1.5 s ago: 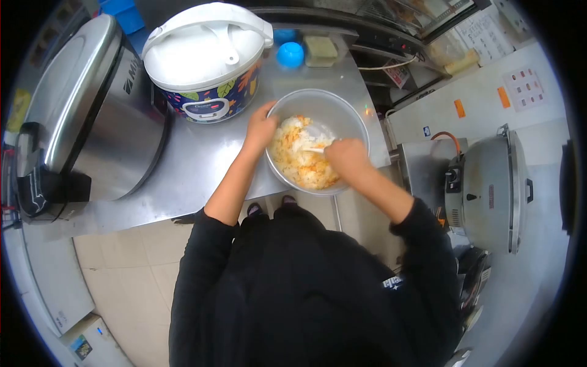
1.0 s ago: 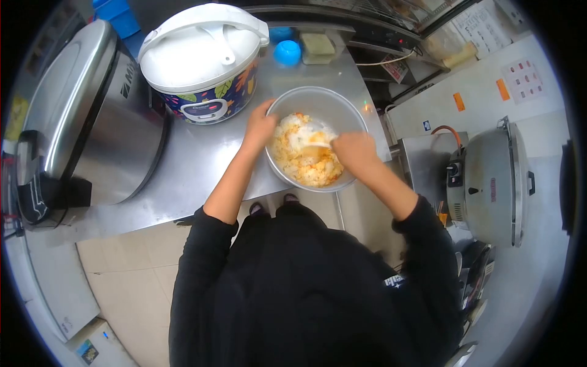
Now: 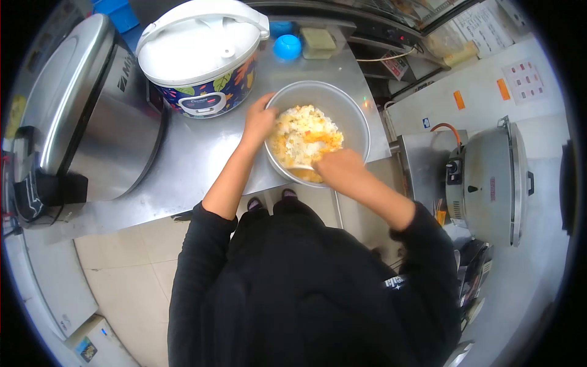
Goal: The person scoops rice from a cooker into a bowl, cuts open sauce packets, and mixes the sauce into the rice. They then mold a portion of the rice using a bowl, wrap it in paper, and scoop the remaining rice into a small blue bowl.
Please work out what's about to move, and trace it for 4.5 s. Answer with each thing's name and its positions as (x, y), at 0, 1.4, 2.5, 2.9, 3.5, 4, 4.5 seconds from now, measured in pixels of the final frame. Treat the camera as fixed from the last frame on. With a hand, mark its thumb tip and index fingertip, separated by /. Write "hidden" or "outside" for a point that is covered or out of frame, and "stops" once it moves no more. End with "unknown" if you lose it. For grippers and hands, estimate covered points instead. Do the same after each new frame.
white rice paddle: (305, 169) (311, 121) (307, 132) (322, 126) (318, 146) (335, 122) (311, 125)
left hand: (276, 111)/(280, 98) (276, 99)/(276, 96) (274, 91)/(275, 88) stops
right hand: (331, 170)/(332, 171) (330, 126)/(332, 128) (323, 137)/(322, 138) (338, 130)/(338, 131) (343, 155)/(346, 157) (340, 113)/(339, 113) (326, 113)/(326, 115)

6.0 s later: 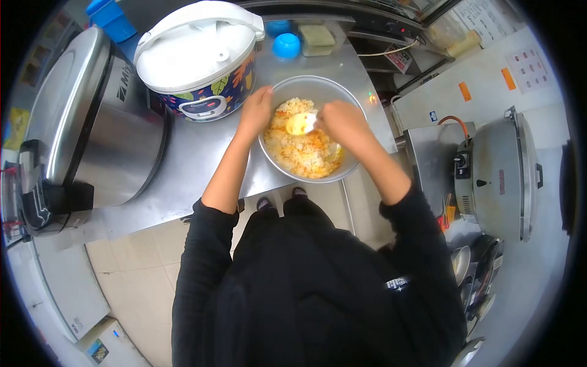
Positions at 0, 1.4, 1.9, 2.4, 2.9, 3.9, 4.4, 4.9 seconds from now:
white rice paddle: (307, 122) (302, 140) (293, 151) (299, 97) (333, 120) (298, 135) (313, 116) (293, 129)
right hand: (320, 131)/(322, 128) (332, 141)/(333, 140) (315, 147)/(316, 144) (321, 108)/(312, 103) (343, 136)/(342, 137) (317, 138)/(319, 138) (333, 126)/(334, 128) (317, 135)/(319, 138)

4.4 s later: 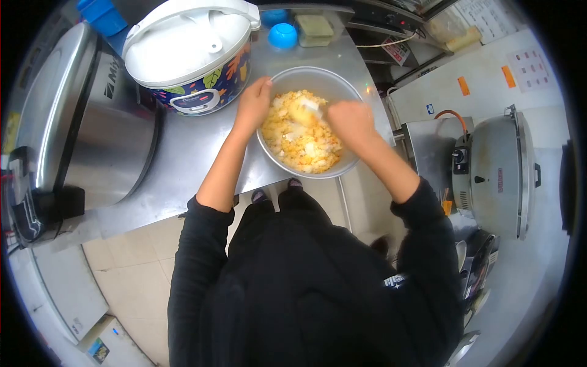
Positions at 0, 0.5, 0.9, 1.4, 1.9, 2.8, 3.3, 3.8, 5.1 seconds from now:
gray metal rice pot: (311, 122) (313, 122) (313, 122) (314, 119) (313, 121) (314, 119) (315, 118) (341, 91) (343, 93)
white rice paddle: (310, 109) (289, 123) (281, 129) (290, 143) (314, 147) (319, 148) (330, 142) (361, 115) hidden
left hand: (269, 81)/(271, 79) (268, 82)/(271, 80) (267, 80)/(269, 79) (268, 81)/(270, 80) (269, 79)/(270, 78) (269, 79)/(271, 78) (271, 79)/(271, 78) (305, 63)/(300, 62) (235, 273)/(233, 272)
right hand: (331, 121)/(332, 122) (314, 129)/(317, 133) (300, 136)/(307, 138) (313, 151)/(315, 152) (340, 158)/(344, 159) (343, 143)/(345, 144) (353, 143)/(352, 144) (374, 108)/(376, 104) (228, 152)/(232, 148)

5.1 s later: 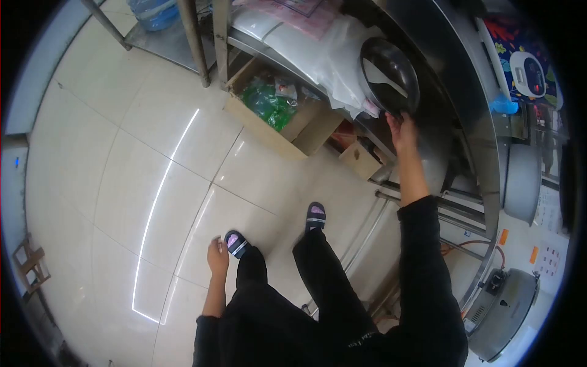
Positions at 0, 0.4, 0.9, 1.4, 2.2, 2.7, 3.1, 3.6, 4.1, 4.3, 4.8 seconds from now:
gray metal rice pot: (521, 182) (521, 182) (521, 182) (521, 182) (521, 182) (521, 182) (521, 182) (534, 190) (560, 182) hidden hidden
stack of white wrapping paper: (338, 57) (338, 57) (355, 61) (372, 77) (312, 116) (368, 235) (297, 248) (516, 139) hidden hidden (509, 186)
shiny steel bowl: (390, 76) (416, 115) (423, 115) (423, 115) hidden hidden hidden hidden hidden hidden hidden
left hand: (224, 242)/(220, 237) (345, 79)/(343, 64) (348, 101)/(348, 84) (339, 98)/(338, 79) (301, 150)/(295, 135) (416, 299)/(391, 260) (355, 337)/(313, 280) unknown
right hand: (405, 108)/(400, 107) (427, 144)/(425, 141) (362, 77)/(371, 76) (378, 92)/(388, 86) (338, 115)/(328, 108) (481, 274)/(477, 251) (475, 254)/(470, 241) (528, 223)/(521, 221) (541, 205)/(534, 187) (543, 206)/(534, 194) (533, 189)/(527, 183)

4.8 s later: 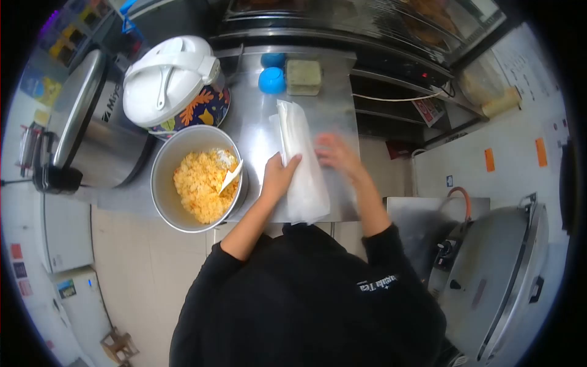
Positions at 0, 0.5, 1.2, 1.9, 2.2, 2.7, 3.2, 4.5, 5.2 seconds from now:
white rice paddle: (231, 176) (231, 176) (231, 176) (231, 176) (231, 176) (231, 176) (191, 191) (149, 176) (177, 156)
small blue bowl: (271, 81) (271, 81) (271, 81) (271, 81) (271, 81) (246, 82) (117, 245) (156, 188) (132, 182)
square greenish plastic container: (304, 77) (304, 77) (304, 77) (302, 86) (304, 103) stops
stack of white wrapping paper: (303, 163) (278, 171) (300, 162) stops
left hand: (297, 157)/(297, 157) (257, 159)/(262, 163) (262, 160)/(248, 144) (299, 170)/(285, 142) (299, 169)/(284, 141) (220, 197)/(198, 155) (96, 252)/(113, 230) (127, 186)/(145, 177) (107, 181)/(124, 173)
right hand: (332, 136)/(321, 137) (295, 166)/(290, 156) (333, 143)/(345, 125) (306, 102)/(296, 71) (308, 122)/(298, 86) (236, 99)/(235, 68) (206, 186)/(209, 182) (152, 171)/(158, 169) (184, 156)/(187, 158)

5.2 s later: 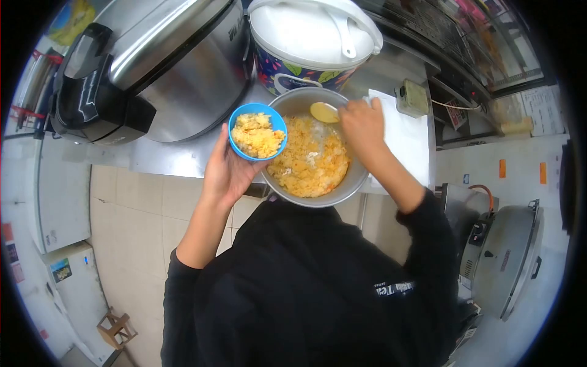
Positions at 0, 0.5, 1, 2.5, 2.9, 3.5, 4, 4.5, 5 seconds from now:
white rice paddle: (328, 114) (309, 162) (348, 125) (349, 127) (328, 166) (336, 155) (337, 129) (334, 123) (326, 133)
small blue bowl: (257, 132) (245, 130) (278, 138) (279, 134) (261, 141) (260, 132) (314, 135) (302, 133) (301, 140)
left hand: (223, 123)/(254, 116) (214, 123)/(247, 115) (252, 124)/(277, 122) (249, 119)/(280, 116) (228, 129)/(261, 123) (225, 120)/(261, 117) (296, 124)/(307, 122) (282, 121)/(304, 117) (286, 119)/(311, 123)
right hand: (346, 117)/(347, 119) (318, 163)/(316, 160) (374, 123)/(371, 119) (373, 133)/(370, 129) (352, 167)/(351, 168) (356, 154)/(353, 150) (357, 159)/(355, 144) (366, 169)/(357, 144) (367, 164)/(354, 144)

